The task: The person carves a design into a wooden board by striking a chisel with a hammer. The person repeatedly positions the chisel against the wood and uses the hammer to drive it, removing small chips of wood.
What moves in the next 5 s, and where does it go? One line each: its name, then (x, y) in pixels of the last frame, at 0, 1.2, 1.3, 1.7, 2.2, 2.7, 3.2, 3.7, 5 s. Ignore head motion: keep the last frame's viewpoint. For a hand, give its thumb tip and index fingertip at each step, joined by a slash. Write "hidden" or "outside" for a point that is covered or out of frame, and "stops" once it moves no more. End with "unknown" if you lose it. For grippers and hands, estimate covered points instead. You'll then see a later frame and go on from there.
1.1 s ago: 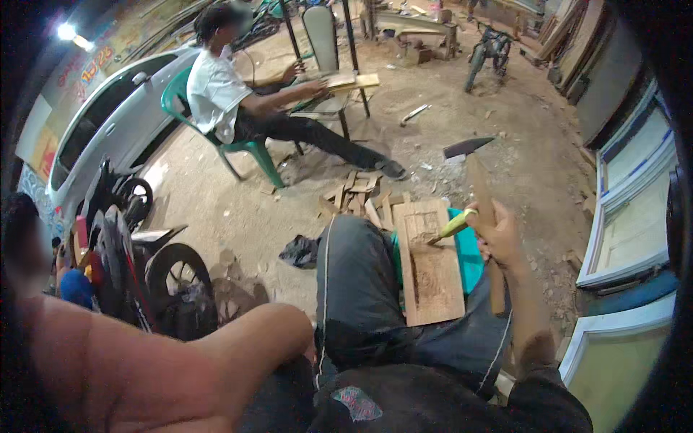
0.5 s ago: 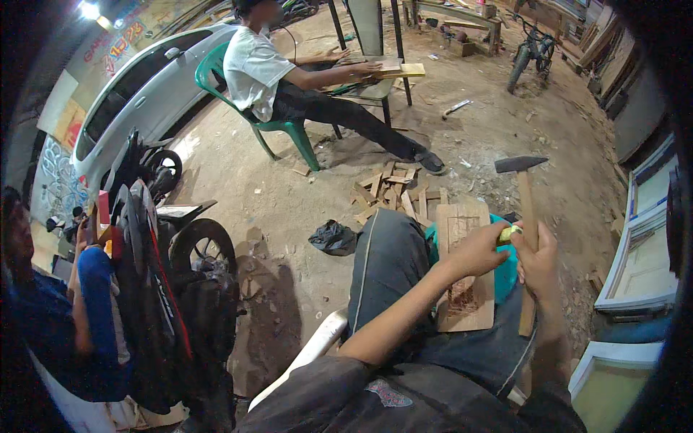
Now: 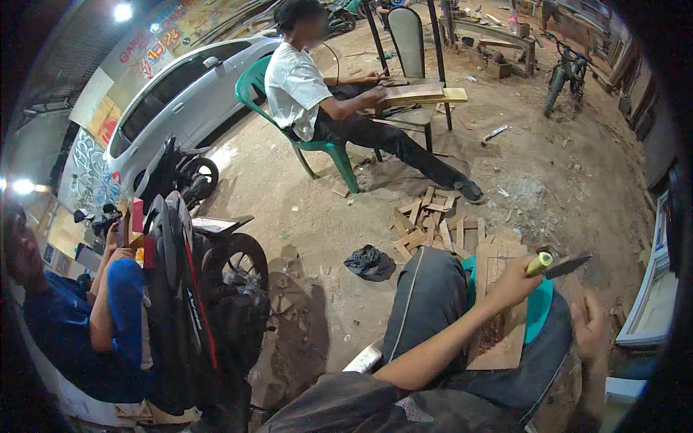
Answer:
wooden-handled hammer: (577, 301) (613, 300) (603, 305) (621, 305) (616, 306) (619, 304) (635, 307) (641, 303) (588, 299)
right hand: (579, 306)/(591, 286) (607, 303)/(614, 282) (597, 306)/(611, 278) (618, 303)/(613, 290) (613, 301)/(610, 291) (609, 306)/(608, 293) (636, 297)/(633, 281) (662, 289)/(654, 273) (598, 298)/(597, 288)

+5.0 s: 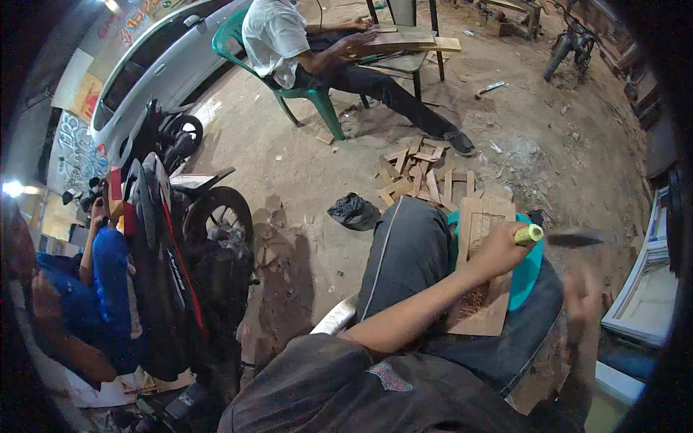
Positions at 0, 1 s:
wooden-handled hammer: (579, 276) (620, 286)
right hand: (590, 277)/(590, 266) (632, 265)/(629, 249)

